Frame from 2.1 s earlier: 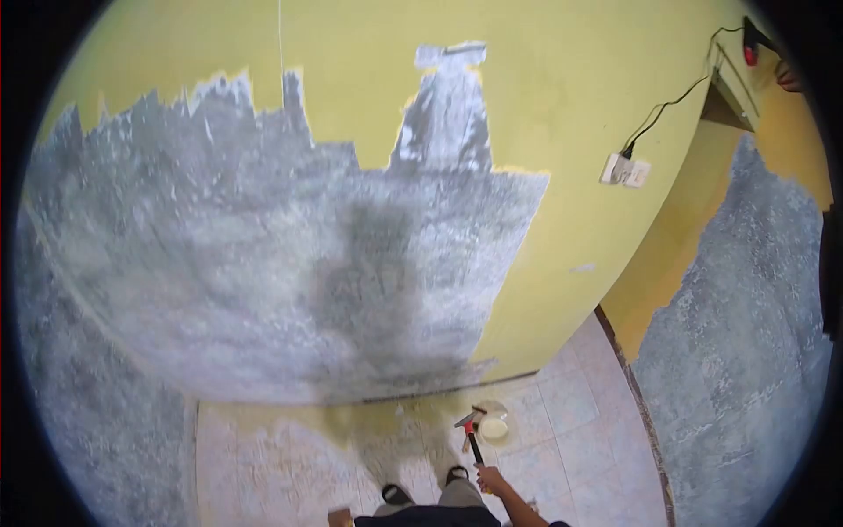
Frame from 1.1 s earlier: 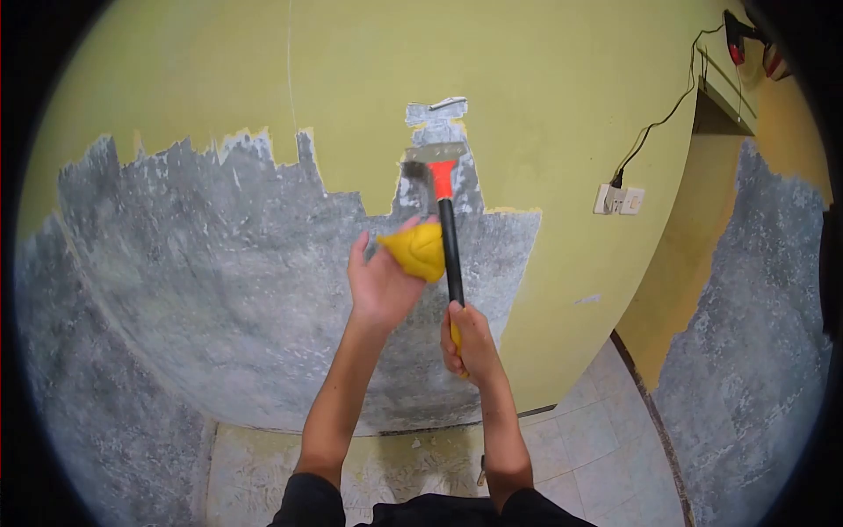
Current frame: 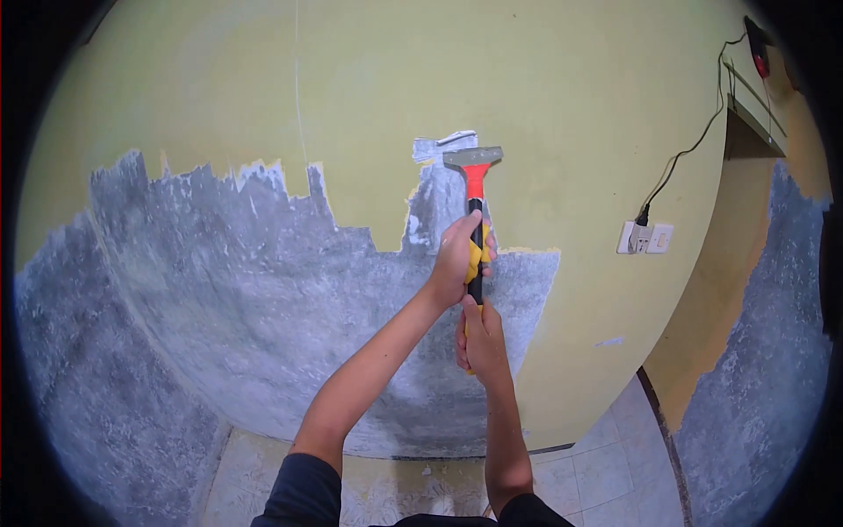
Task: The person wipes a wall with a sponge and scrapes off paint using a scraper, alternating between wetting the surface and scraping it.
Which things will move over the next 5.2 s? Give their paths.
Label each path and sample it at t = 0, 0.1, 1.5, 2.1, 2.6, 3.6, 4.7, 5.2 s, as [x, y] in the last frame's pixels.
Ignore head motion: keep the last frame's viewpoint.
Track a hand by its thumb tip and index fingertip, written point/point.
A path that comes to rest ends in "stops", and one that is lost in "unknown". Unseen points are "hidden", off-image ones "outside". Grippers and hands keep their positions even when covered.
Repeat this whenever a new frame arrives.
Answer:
long-handled paint scraper with red neck: [476, 250] [470, 258] [429, 311] [464, 231] [458, 238] [428, 243] [461, 236] [482, 237]
yellow sponge cloth: [477, 257] [474, 263] [429, 322] [465, 241] [462, 239] [432, 234] [464, 231] [485, 226]
left hand: [474, 211]/[483, 225] [477, 225]/[479, 239] [418, 291]/[439, 305] [454, 196]/[470, 212] [447, 190]/[464, 213] [441, 188]/[448, 215] [456, 182]/[471, 206] [464, 180]/[481, 204]
right hand: [469, 296]/[466, 317] [466, 306]/[464, 327] [432, 370]/[425, 392] [468, 275]/[459, 304] [460, 271]/[448, 302] [431, 274]/[413, 303] [467, 284]/[456, 314] [483, 279]/[475, 310]

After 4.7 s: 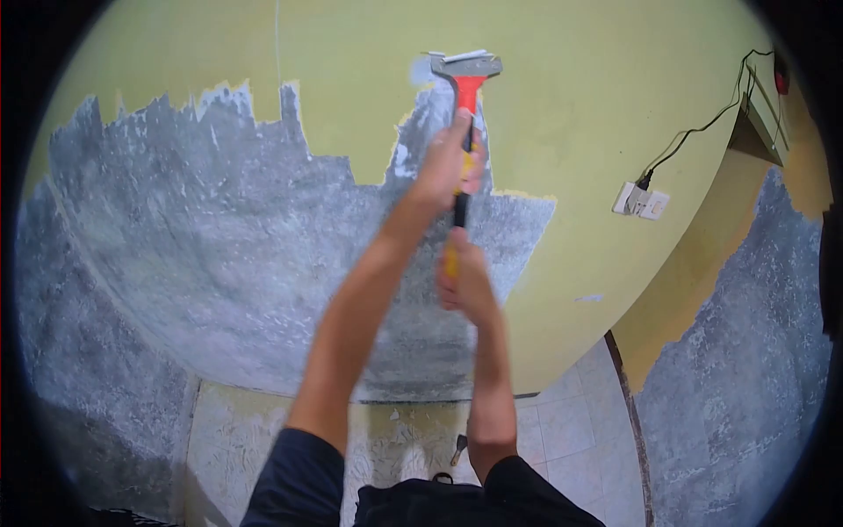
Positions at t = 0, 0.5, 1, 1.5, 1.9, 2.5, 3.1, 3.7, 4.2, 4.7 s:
long-handled paint scraper with red neck: [464, 171] [489, 175] [500, 168] [488, 162] [486, 156] [513, 118] [423, 443] [421, 434] [417, 421] [401, 234]
yellow sponge cloth: [468, 166] [493, 163] [500, 165] [488, 163] [489, 157] [512, 120] hidden hidden hidden [384, 212]
left hand: [464, 109]/[478, 139] [475, 108]/[490, 139] [481, 106]/[499, 135] [480, 104]/[493, 136] [477, 101]/[490, 132] [498, 66]/[515, 98] [358, 471]/[360, 480] unknown
right hand: [467, 227]/[450, 261] [485, 223]/[472, 258] [496, 218]/[491, 256] [479, 207]/[468, 245] [480, 204]/[473, 241] [515, 182]/[505, 225] [434, 471]/[444, 478] unknown

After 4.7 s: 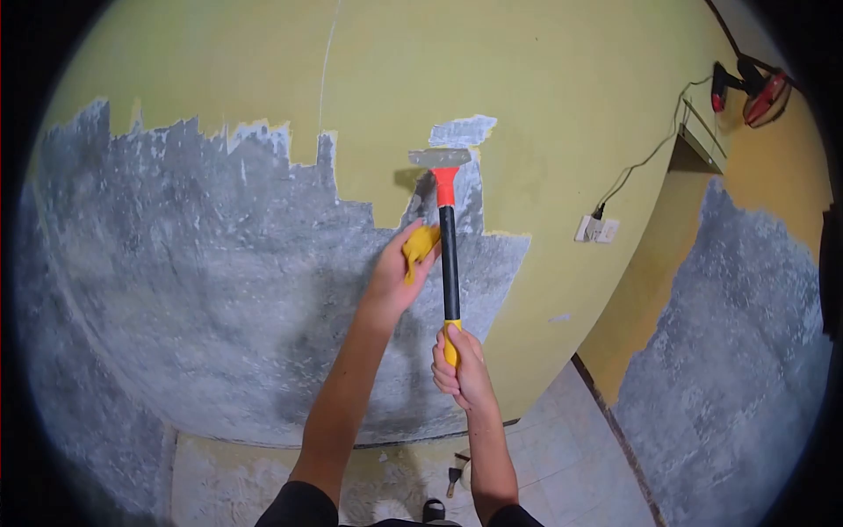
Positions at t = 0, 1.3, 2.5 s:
long-handled paint scraper with red neck: [449, 258] [449, 221] [457, 208]
yellow sponge cloth: [420, 246] [456, 205] [463, 199]
left hand: [414, 227]/[428, 221] [452, 174]/[458, 189] [455, 165]/[462, 182]
right hand: [453, 324]/[443, 345] [452, 261]/[439, 281] [448, 250]/[442, 276]

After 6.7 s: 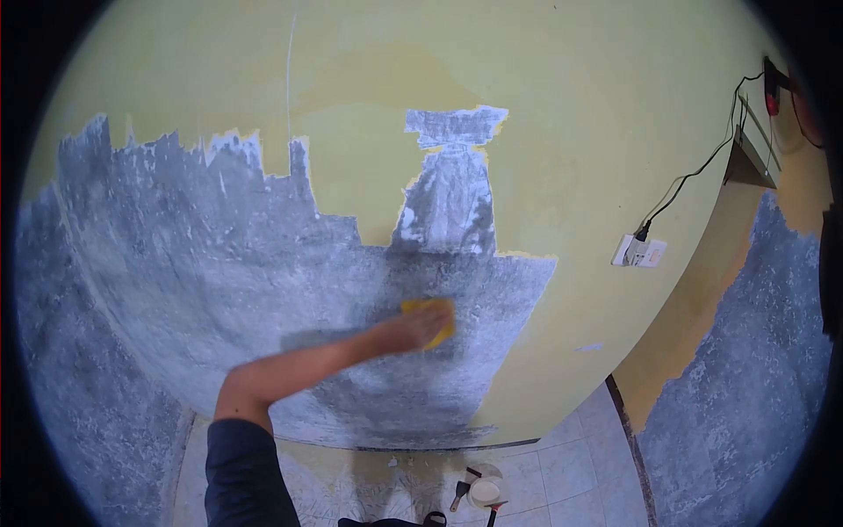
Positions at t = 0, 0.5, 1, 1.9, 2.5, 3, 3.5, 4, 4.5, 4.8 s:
long-handled paint scraper with red neck: hidden hidden [486, 497] [549, 411] [557, 388] [588, 416] [580, 416] [560, 443] [460, 442] [387, 434]
yellow sponge cloth: hidden hidden [276, 431] [430, 253] [427, 252] [478, 110] [469, 269] [360, 398] [300, 464] [293, 426]

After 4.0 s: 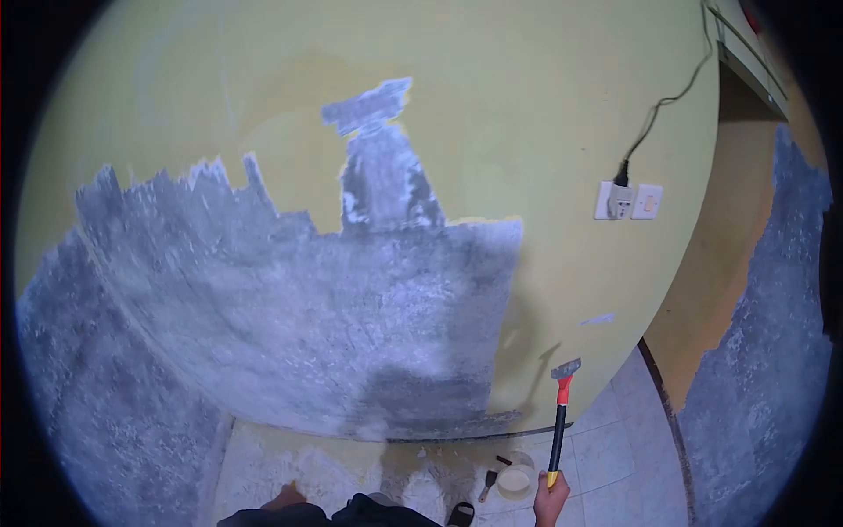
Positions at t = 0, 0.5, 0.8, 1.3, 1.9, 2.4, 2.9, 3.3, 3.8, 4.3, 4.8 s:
long-handled paint scraper with red neck: [558, 430] [433, 424] [350, 411] [338, 431] [377, 409] [353, 296] [338, 266] [350, 259] [343, 256] [328, 254] [330, 250]
yellow sponge cloth: [339, 379] [303, 448] [284, 408] [300, 398] [366, 403] [353, 297] [343, 263] [353, 260] [347, 257] [331, 250] [334, 244]
left hand: [307, 486]/[303, 477] [283, 440]/[302, 436] [261, 406]/[282, 399] [282, 399]/[296, 388] [354, 410]/[364, 391] [340, 287]/[364, 289] [332, 248]/[347, 256] [341, 245]/[355, 251] [336, 239]/[349, 250] [325, 227]/[342, 243] [324, 219]/[346, 233]
right hand: [544, 473]/[546, 484] [417, 467]/[416, 479] [336, 459]/[334, 470] [322, 484]/[325, 495] [369, 469]/[375, 480] [358, 364]/[355, 383] [347, 324]/[336, 346] [360, 319]/[353, 341] [348, 314]/[341, 336] [327, 309]/[327, 333] [331, 301]/[332, 327]

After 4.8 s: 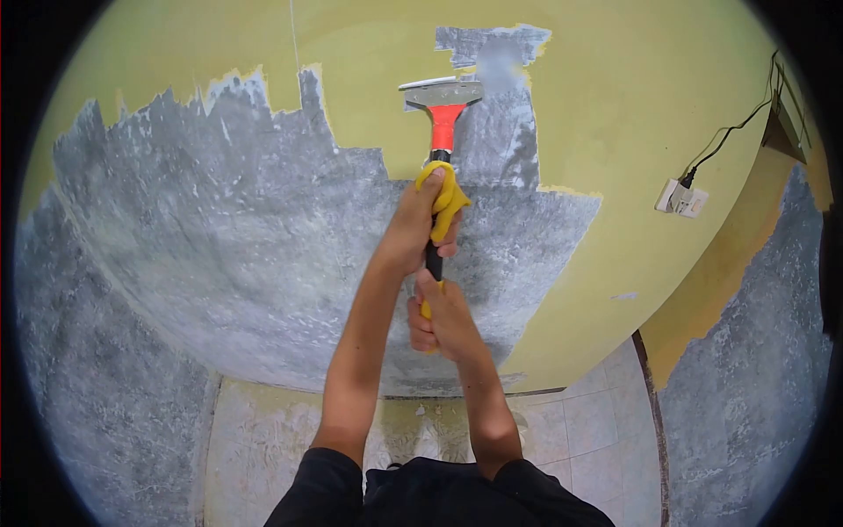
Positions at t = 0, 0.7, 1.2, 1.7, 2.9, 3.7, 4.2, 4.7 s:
long-handled paint scraper with red neck: [437, 204] [471, 199] [472, 196] [484, 180] [481, 161] [462, 164] [451, 166] [433, 131]
yellow sponge cloth: [445, 198] [477, 187] [480, 172] [489, 163] [478, 133] [341, 413] [321, 458] hidden
left hand: [439, 164]/[461, 186] [459, 156]/[481, 178] [462, 142]/[488, 174] [467, 130]/[494, 155] [458, 100]/[492, 127] unknown
right hand: [431, 268]/[425, 299] [457, 263]/[470, 293] [460, 262]/[475, 289] [468, 259]/[494, 281] [464, 243]/[486, 258] unknown

